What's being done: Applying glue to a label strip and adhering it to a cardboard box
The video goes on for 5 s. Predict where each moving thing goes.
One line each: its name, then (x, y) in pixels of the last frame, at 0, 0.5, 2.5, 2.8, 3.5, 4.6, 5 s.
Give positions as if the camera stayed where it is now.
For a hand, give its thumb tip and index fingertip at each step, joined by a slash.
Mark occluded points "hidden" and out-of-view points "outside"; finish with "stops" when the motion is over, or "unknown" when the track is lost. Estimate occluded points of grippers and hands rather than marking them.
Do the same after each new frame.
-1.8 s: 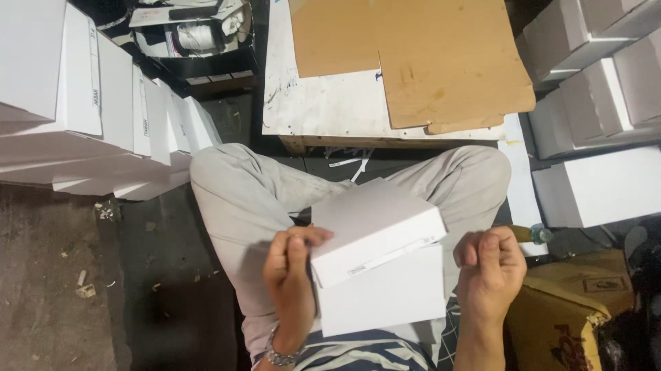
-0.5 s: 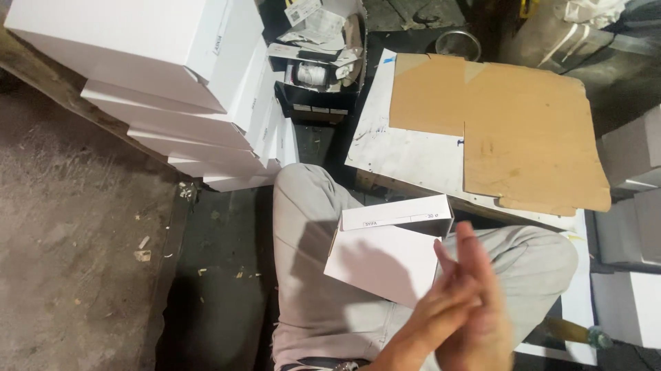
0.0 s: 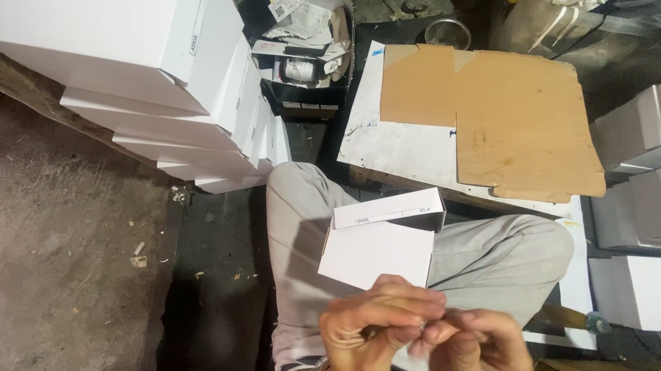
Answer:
white cardboard box: (380, 239) (380, 239) (380, 239) (380, 239) (380, 239) (410, 270) (423, 281)
left hand: (422, 332)/(424, 324) (432, 339)/(450, 276) (347, 296)/(358, 259) (315, 316)/(316, 314) (337, 313)/(311, 333) (358, 218)/(388, 221) (381, 242)/(409, 246)
right hand: (469, 343)/(472, 319) (436, 337)/(455, 288) unknown

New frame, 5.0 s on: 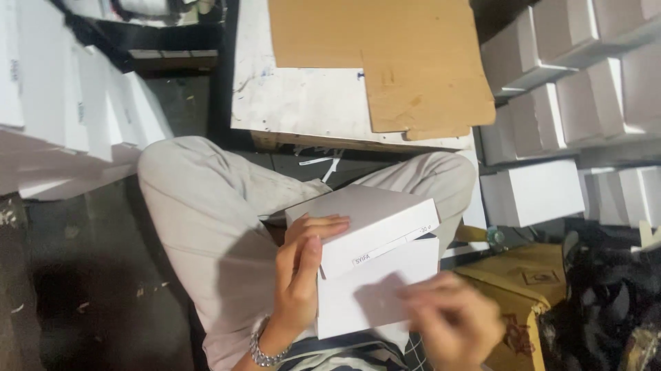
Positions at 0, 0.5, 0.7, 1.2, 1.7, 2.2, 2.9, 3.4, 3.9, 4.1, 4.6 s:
white cardboard box: (367, 258) (391, 268) (398, 270) (405, 272) (410, 272) (403, 267) (410, 268) (367, 281) (102, 355) outside (19, 298)
left hand: (315, 237)/(347, 230) (392, 284)/(406, 265) (393, 285)/(408, 269) (387, 282)/(408, 267) (383, 281)/(402, 266) (379, 275)/(400, 263) (376, 274)/(400, 260) (283, 276)/(324, 263) outside outside (97, 311)/(115, 303)
right hand: (422, 305)/(413, 309) (470, 264)/(495, 230) (417, 295)/(491, 245) (415, 327)/(495, 248) (516, 297)/(505, 303) (385, 342)/(393, 287) (408, 326)/(405, 278) (523, 293)/(490, 287) (321, 287)/(307, 263) (314, 285)/(300, 265) (307, 254)/(293, 251)

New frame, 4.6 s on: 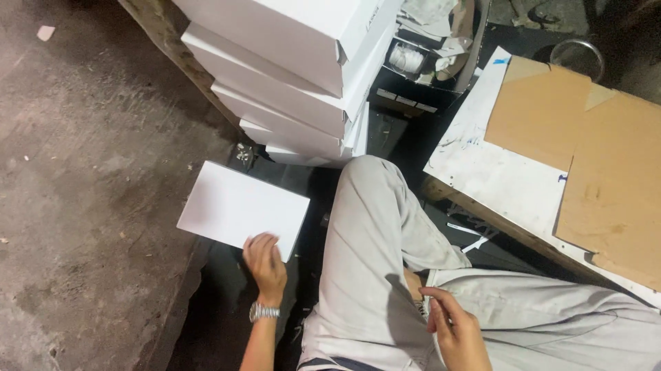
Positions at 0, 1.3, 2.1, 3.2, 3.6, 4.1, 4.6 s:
white cardboard box: (244, 209) (237, 194) stops
left hand: (269, 245)/(278, 247) outside/(649, 353) (561, 356)/(616, 319) (526, 307)/(552, 326) outside outside outside
right hand: (434, 303)/(421, 293) outside outside (585, 359)/(572, 307) outside (537, 297)/(518, 313) (467, 242)/(462, 237)

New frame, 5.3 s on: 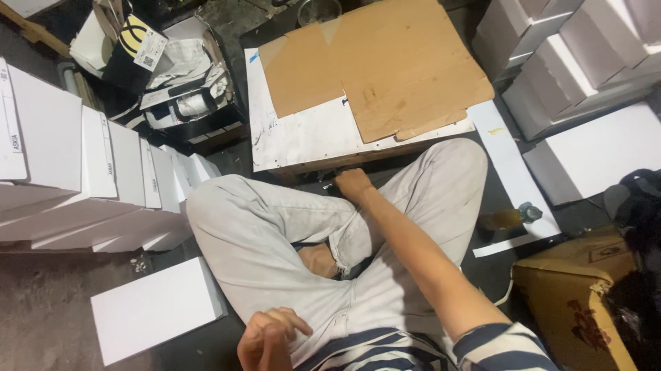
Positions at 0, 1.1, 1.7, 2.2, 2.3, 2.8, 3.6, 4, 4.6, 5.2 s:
white paper label strip: hidden (335, 191) (332, 170) (361, 195) (356, 193) (320, 125) (307, 120) (321, 123) (308, 98) (322, 120)
yellow glue bottle with green cap: (508, 217) (508, 217) (508, 217) (508, 217) (508, 217) (508, 217) (523, 193) (420, 99) (421, 91) (412, 94)
left hand: (275, 320)/(285, 338) (341, 195)/(325, 183) (343, 180)/(337, 154) (370, 202)/(364, 167) (367, 201)/(358, 165) (320, 136)/(332, 110) (297, 121)/(293, 108) (294, 128)/(293, 125) (283, 97)/(282, 94) (293, 124)/(291, 128)
right hand: (341, 184)/(341, 187) (342, 203)/(335, 198) (353, 197)/(349, 195) (369, 191)/(369, 184) (373, 189)/(372, 182) (502, 237)/(495, 235) (542, 189)/(529, 186) (439, 78)/(432, 74) (435, 74)/(416, 77) (428, 76)/(410, 79)

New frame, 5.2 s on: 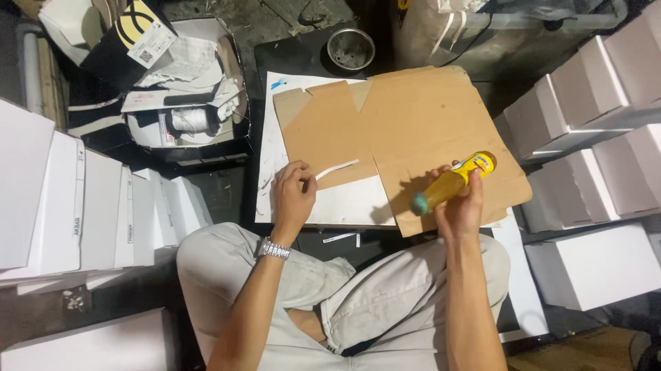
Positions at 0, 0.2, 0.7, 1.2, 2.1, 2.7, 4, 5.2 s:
white paper label strip: (336, 168) (335, 169) (327, 168) (319, 168) (321, 164) (321, 161) hidden (333, 174)
yellow glue bottle with green cap: (454, 182) (421, 169) (320, 150) (343, 144) (327, 150) (363, 114) (333, 146) (455, 184)
left hand: (313, 178)/(310, 182) (313, 177)/(308, 182) (304, 184)/(304, 171) (306, 179)/(304, 179) (307, 176)/(303, 179) (304, 175)/(303, 182) (306, 178)/(302, 183) (321, 175)/(323, 176)
right hand: (477, 170)/(453, 164) (436, 156)/(440, 146) (315, 159)/(332, 142) (355, 146)/(377, 123) (329, 153)/(346, 134) (351, 129)/(375, 111) (335, 144)/(357, 125) (462, 169)/(448, 145)

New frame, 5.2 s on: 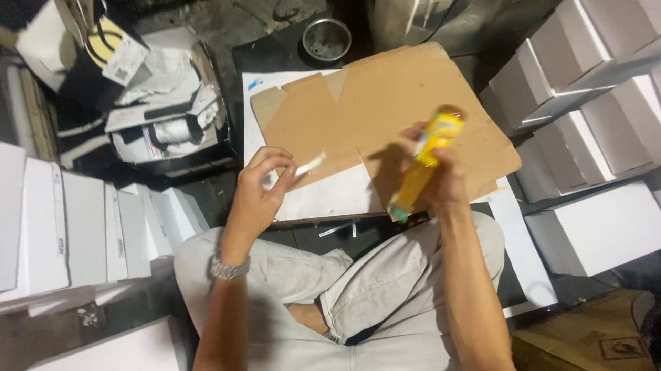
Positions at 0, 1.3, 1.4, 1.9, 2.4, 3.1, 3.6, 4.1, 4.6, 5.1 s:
white paper label strip: (305, 167) (345, 166) (348, 161) (355, 156) (348, 159) (349, 151) (343, 161) (314, 160) (290, 169) (284, 179)
yellow glue bottle with green cap: (427, 163) (382, 204) (388, 200) (400, 234) (395, 239) (378, 228) (367, 233) (400, 195) (367, 121) (285, 127)
left hand: (293, 169)/(296, 170) (334, 149)/(329, 119) (337, 139)/(331, 109) (356, 130)/(348, 94) (348, 133)/(340, 94) (359, 188)/(355, 181) (352, 188)/(351, 185) (311, 183)/(311, 183) (280, 192)/(283, 195) (276, 195)/(280, 198)
right hand: (437, 147)/(423, 125) (387, 161)/(367, 159) (395, 156)/(382, 146) (378, 179)/(359, 188) (364, 195)/(361, 206) (364, 175)/(357, 180) (358, 177)/(354, 179) (393, 157)/(409, 145) (366, 116)/(389, 94) (273, 136)/(288, 95)

